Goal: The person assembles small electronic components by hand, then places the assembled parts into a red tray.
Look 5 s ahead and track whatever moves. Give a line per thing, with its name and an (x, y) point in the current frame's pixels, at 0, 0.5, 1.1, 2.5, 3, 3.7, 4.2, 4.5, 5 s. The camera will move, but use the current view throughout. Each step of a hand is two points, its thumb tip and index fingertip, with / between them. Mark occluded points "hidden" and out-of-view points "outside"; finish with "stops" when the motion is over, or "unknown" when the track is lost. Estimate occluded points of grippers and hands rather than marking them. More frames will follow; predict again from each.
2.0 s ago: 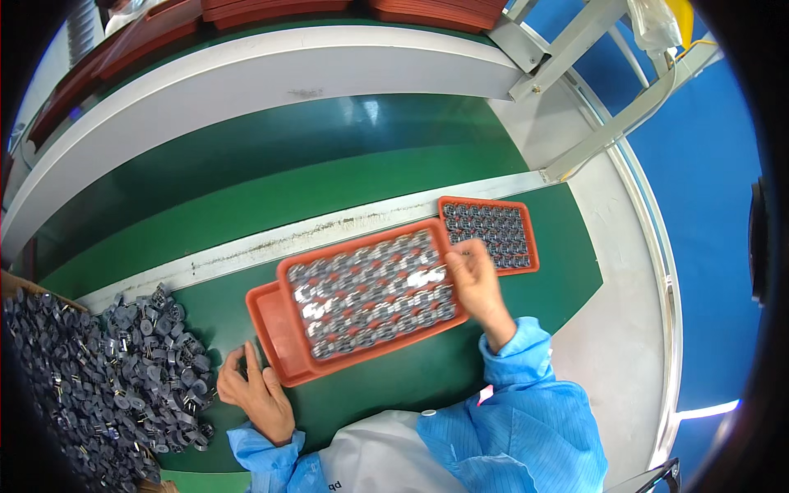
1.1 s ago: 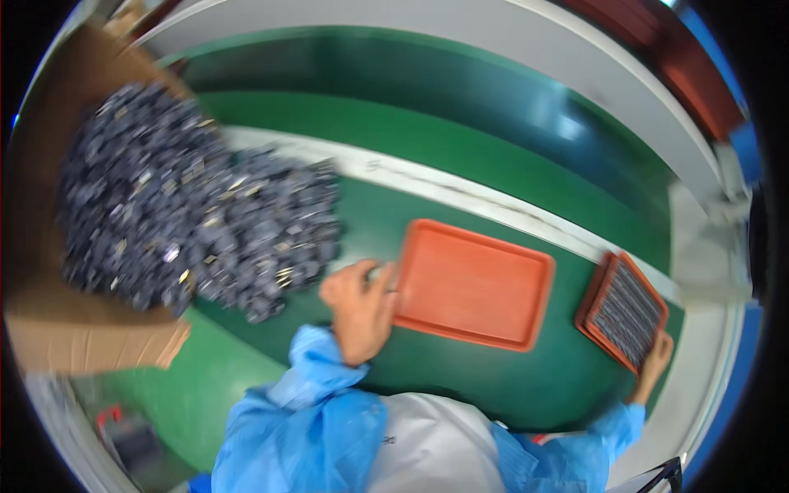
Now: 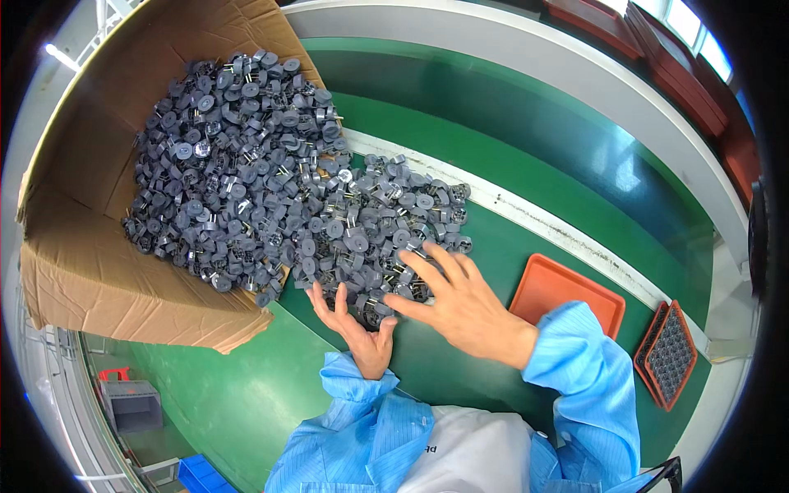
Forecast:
handful of grey components: hidden hidden (402, 262) (520, 261) (552, 293) (573, 315) (572, 347) (575, 359) (574, 358)
left hand: (395, 314)/(338, 283) (356, 287)/(323, 257) (362, 283)/(343, 252) (404, 301)/(389, 270) (478, 282)/(489, 247) (524, 329)/(539, 297) (523, 367)/(539, 342) (515, 378)/(538, 356) (539, 355)/(552, 344)
right hand: (428, 312)/(397, 295) (409, 296)/(391, 286) (421, 306)/(401, 284) (496, 253)/(503, 237) (535, 279)/(537, 266) (540, 342)/(554, 309) (563, 363)/(569, 345) (559, 374)/(563, 354) (569, 321)/(572, 318)

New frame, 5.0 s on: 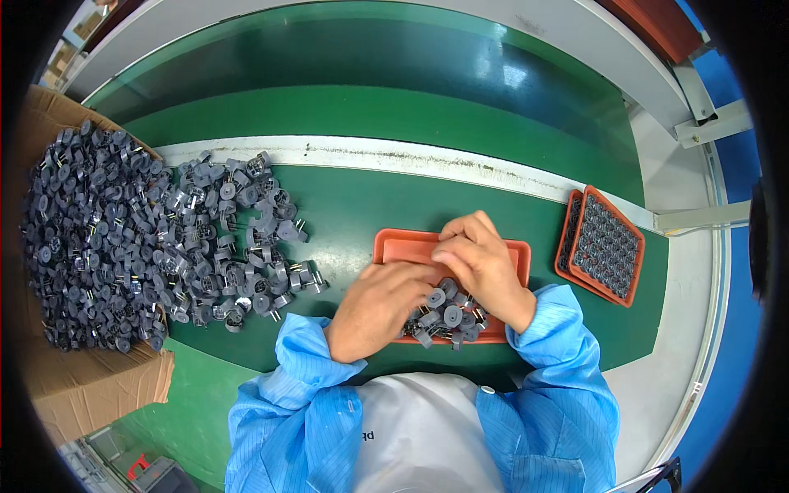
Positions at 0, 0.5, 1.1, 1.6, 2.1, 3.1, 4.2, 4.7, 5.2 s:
round grey component: hidden (411, 264) (397, 257) (390, 249) stops
round grey component: hidden hidden hidden (436, 265) (430, 277) (419, 251) stops
round grey component: hidden hidden hidden hidden hidden hidden hidden (432, 295) (438, 258)
left hand: (420, 302)/(430, 287) (402, 275)/(415, 259) (406, 272)/(400, 251) (422, 303)/(413, 270) (422, 306)/(418, 266) (386, 273)/(396, 260) (420, 309)/(421, 276) (419, 308)/(418, 287) (392, 281)/(399, 265)
right hand: (441, 254)/(444, 250) (454, 292)/(449, 271) (443, 308)/(433, 286) (435, 276)/(429, 242) (438, 290)/(425, 261) (429, 267)/(428, 257) (439, 304)/(428, 293) (441, 293)/(431, 285) (452, 270)/(449, 260)

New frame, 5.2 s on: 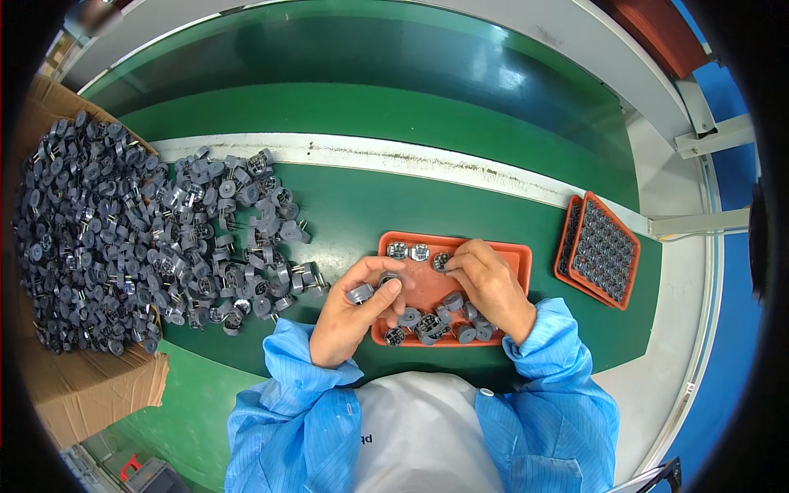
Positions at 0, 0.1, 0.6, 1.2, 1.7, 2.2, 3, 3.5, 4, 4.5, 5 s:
handful of grey components: (438, 323) (438, 323) (438, 323) (438, 323) (438, 323) (438, 323) (438, 323) (438, 323) (483, 319) (478, 309) (451, 310)
round grey component: (390, 281) (389, 278) (409, 295) (458, 257) stops
round grey component: hidden hidden hidden hidden (437, 299) (476, 279) (478, 257) stops
round grey component: hidden hidden hidden hidden hidden (412, 302) (436, 296) (497, 262) stops
round grey component: hidden hidden hidden hidden hidden hidden hidden (502, 309) (500, 307) (500, 300) (511, 266)
left hand: (397, 284)/(403, 268) (398, 286)/(403, 261) (418, 310)/(413, 275) (417, 311)/(418, 271) (432, 321)/(438, 278) (428, 314)/(435, 291) (417, 285)/(436, 301) (406, 310)/(411, 293) (461, 362)/(487, 318) (467, 359)/(493, 319) (465, 360)/(495, 319)
right hand: (454, 273)/(452, 263) (452, 274)/(451, 265) (438, 289)/(442, 281) (469, 255)/(472, 250) (447, 310)/(444, 296) (479, 279)/(476, 268) (432, 327)/(444, 306) (511, 266)/(505, 255) (511, 304)/(508, 293) (506, 294)/(510, 292) (514, 266)/(519, 263)

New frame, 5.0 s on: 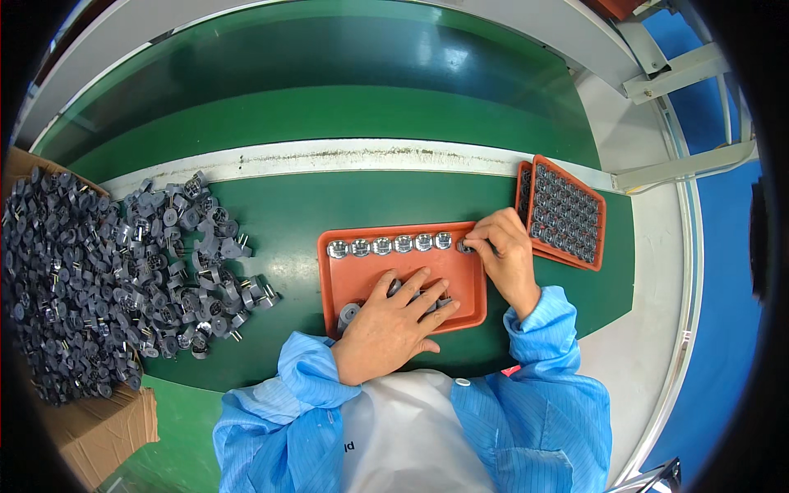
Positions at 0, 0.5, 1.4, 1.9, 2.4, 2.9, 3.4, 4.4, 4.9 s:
handful of grey components: (407, 299) (388, 315) (381, 320) (378, 322) (378, 322) (378, 322) (369, 317) (379, 319) (379, 319)
round grey component: hidden hidden hidden (378, 287) (343, 272) stops
round grey component: hidden hidden hidden hidden hidden hidden hidden (371, 282) (362, 266)
left hand: (434, 348)/(456, 302) (337, 323)/(362, 297) (389, 332)/(377, 297) (391, 338)/(385, 302) (357, 334)/(363, 312) (369, 333)/(344, 298) (367, 333)/(359, 306) (365, 330)/(368, 308) (349, 322)/(339, 300)
right hand: (468, 244)/(473, 241) (427, 290)/(425, 274) (391, 316)/(396, 303) (385, 291)/(388, 284) (368, 292)/(352, 277) (377, 326)/(350, 306) (379, 310)/(364, 296) (383, 279)/(381, 271) (373, 277)/(377, 266)

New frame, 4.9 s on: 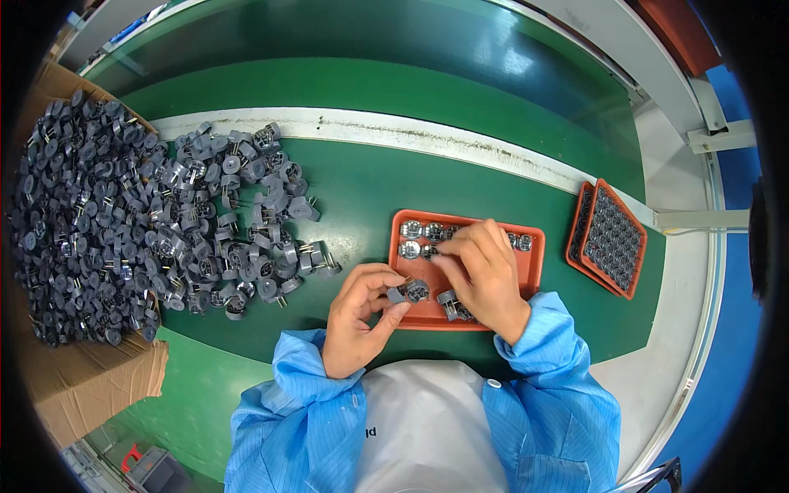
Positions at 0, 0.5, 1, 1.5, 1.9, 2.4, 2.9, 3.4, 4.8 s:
handful of grey components: (455, 307) (455, 307) (455, 307) (455, 307) (455, 307) (482, 302) (487, 310) (487, 310) (476, 301)
round grey component: (417, 291) (456, 269) (453, 254) stops
round grey component: (396, 296) (407, 295) (419, 298) (491, 258) (473, 258) stops
round grey component: hidden hidden hidden hidden hidden (481, 288) (478, 284) (491, 259) (492, 256)
left hand: (406, 306)/(402, 282) (411, 310)/(416, 281) (422, 310)/(422, 284) (471, 340)/(485, 290) (469, 342)/(476, 300) (458, 335)/(475, 304) (465, 341)/(489, 298) (472, 340)/(483, 288) (471, 321)/(490, 310)
right hand: (439, 264)/(447, 254) (459, 273)/(462, 265) (451, 283)/(464, 269) (497, 258)/(503, 253) (483, 256)/(488, 254) (487, 298)/(486, 280) (485, 283)/(488, 278) (502, 261)/(507, 257) (518, 299)/(523, 287)

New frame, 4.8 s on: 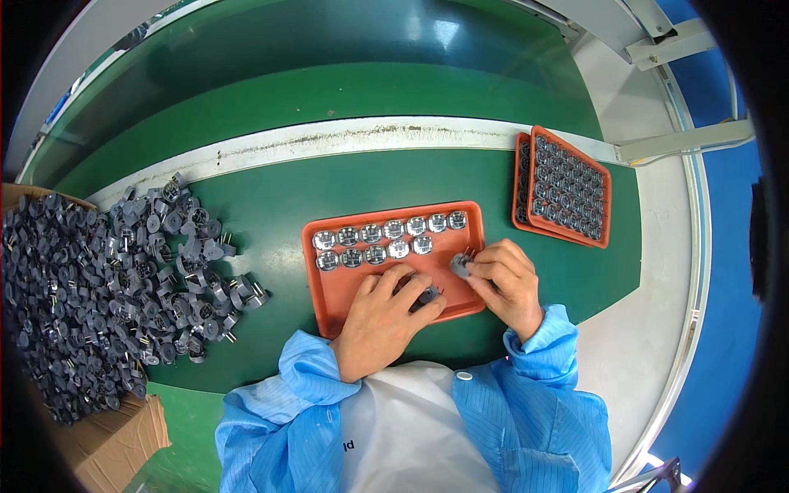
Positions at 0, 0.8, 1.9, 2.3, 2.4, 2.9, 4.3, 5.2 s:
handful of grey components: (419, 293) (429, 298) (422, 298) (406, 293) (405, 294) (348, 336) (287, 337) (317, 352)
round grey component: (462, 265) (444, 241) stops
round grey component: hidden hidden (434, 308) (465, 243) (463, 240) stops
round grey component: hidden hidden hidden hidden hidden (365, 311) (351, 292) (337, 279)
left hand: (421, 315)/(437, 300) (422, 316)/(430, 290) (420, 315)/(428, 283) (412, 308)/(416, 289) (414, 305)/(417, 285) (340, 297)/(385, 310) (274, 316)/(287, 295) (351, 352)/(332, 338)
right hand: (467, 281)/(468, 268) (454, 257)/(453, 247) (443, 298)/(441, 292) (481, 242)/(480, 236) (476, 238)/(477, 232) (378, 325)/(367, 297) (368, 308)/(356, 289) (352, 337)/(351, 324)

